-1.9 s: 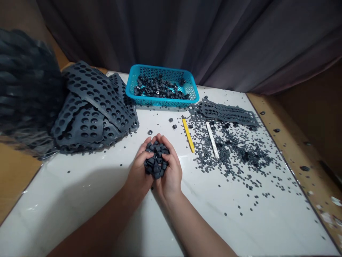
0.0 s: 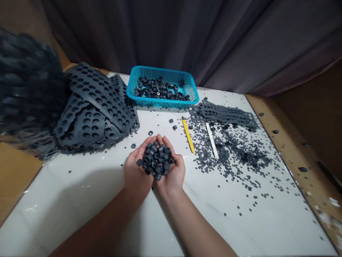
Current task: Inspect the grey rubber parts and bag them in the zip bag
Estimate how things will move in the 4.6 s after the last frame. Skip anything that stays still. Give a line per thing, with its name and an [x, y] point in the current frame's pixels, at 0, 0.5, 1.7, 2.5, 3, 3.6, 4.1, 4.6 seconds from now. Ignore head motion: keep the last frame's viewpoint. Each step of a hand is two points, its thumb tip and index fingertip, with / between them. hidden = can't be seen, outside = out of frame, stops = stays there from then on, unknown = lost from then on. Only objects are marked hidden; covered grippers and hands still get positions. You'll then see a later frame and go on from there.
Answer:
first handful of grey rubber parts: [157, 160] [157, 160] hidden outside outside hidden hidden hidden
small grey rubber ring: [133, 146] [133, 146] [133, 146] [133, 146] [133, 146] [133, 146] [140, 146] [150, 146]

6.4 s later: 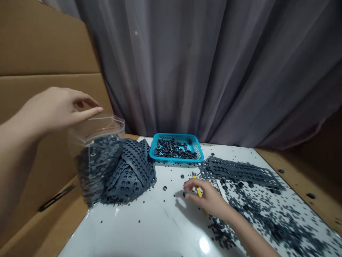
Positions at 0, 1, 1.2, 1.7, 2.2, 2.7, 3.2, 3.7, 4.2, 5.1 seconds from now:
second handful of grey rubber parts: hidden [172, 142] [174, 140] [172, 153] [174, 159] [176, 162] [182, 166] [181, 164] [181, 163] [183, 165]
left hand: [100, 112]/[93, 108] [195, 228]/[196, 225] [192, 200]/[193, 199] [168, 145]/[174, 144] [169, 151]/[171, 147] [172, 152]/[174, 148] [177, 155]/[181, 152] [177, 154]/[178, 151] [174, 153]/[177, 151] [186, 157]/[184, 153]
right hand: [189, 192]/[186, 186] [167, 143]/[167, 141] [170, 140]/[170, 139] [170, 152]/[167, 153] [170, 159]/[169, 157] [185, 154]/[183, 157] [193, 155]/[192, 163] [186, 153]/[184, 157] [193, 156]/[192, 155] [190, 156]/[189, 153]

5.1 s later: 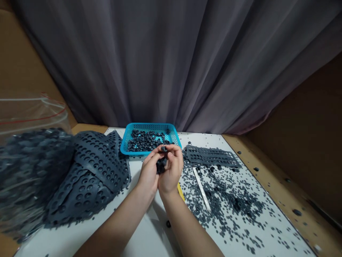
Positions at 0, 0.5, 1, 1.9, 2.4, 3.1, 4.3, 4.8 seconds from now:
second handful of grey rubber parts: [161, 163] [160, 164] [158, 165] [153, 163] [153, 162] [149, 161] [147, 160] [143, 160]
left hand: [165, 153]/[163, 148] [162, 151]/[158, 147] [156, 154]/[154, 148] [143, 150]/[147, 139] [146, 153]/[144, 146] [140, 150]/[150, 138] [145, 150]/[147, 139] [138, 149]/[137, 150]
right hand: [170, 153]/[168, 149] [172, 152]/[171, 148] [175, 152]/[175, 149] [177, 152]/[169, 144] [169, 151]/[168, 144] [162, 154]/[161, 150] [159, 157]/[160, 154] [155, 159]/[153, 158]

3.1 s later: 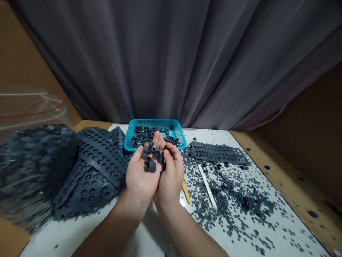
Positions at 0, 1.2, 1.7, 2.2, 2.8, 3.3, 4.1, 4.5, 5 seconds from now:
second handful of grey rubber parts: [152, 158] [150, 157] [146, 157] [146, 156] [148, 156] [149, 156] [155, 155] stops
left hand: [143, 146]/[153, 134] [148, 147]/[150, 135] [141, 145]/[140, 146] [140, 145]/[140, 146] [143, 147]/[143, 148] [142, 147]/[143, 149] [147, 147]/[149, 150] stops
right hand: [166, 151]/[165, 147] [163, 155]/[164, 151] [159, 156]/[156, 155] [157, 154]/[156, 156] [165, 148]/[167, 148] [171, 149]/[168, 148] [174, 150]/[184, 147] [180, 150]/[185, 147] [178, 149]/[174, 141]

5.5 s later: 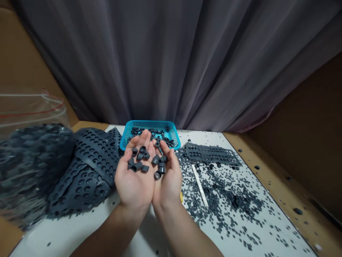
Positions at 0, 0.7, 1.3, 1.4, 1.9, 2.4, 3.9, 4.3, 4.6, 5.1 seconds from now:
second handful of grey rubber parts: [148, 161] [147, 158] [148, 158] [149, 158] [149, 158] [154, 160] [14, 87] hidden hidden hidden
left hand: [131, 148]/[136, 140] [127, 145]/[134, 126] [130, 146]/[136, 128] [131, 145]/[135, 129] [126, 142]/[137, 125] [147, 143]/[149, 128] [91, 136]/[98, 143] unknown
right hand: [173, 149]/[162, 143] [175, 147]/[166, 139] [179, 151]/[167, 138] [180, 151]/[168, 137] [187, 154]/[172, 133] [166, 147]/[160, 134] [6, 56]/outside outside [144, 116]/[145, 115] [139, 138]/[141, 134]

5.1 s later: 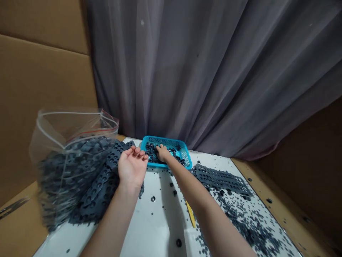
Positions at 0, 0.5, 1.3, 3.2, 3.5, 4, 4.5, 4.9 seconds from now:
third handful of grey rubber parts: hidden [166, 149] [159, 159] [168, 170] [170, 170] [171, 171] stops
left hand: [134, 150]/[132, 149] [142, 153]/[141, 152] [152, 154]/[153, 151] [162, 161]/[166, 159] [160, 159]/[166, 153] [159, 158]/[166, 149] [160, 158]/[165, 147] [160, 158]/[165, 147]
right hand: [154, 154]/[155, 150] [162, 145]/[163, 143] [159, 151]/[159, 148] [175, 161]/[174, 168] [184, 160]/[180, 158] [190, 165]/[184, 157] [193, 168]/[186, 157] [194, 169]/[186, 157]

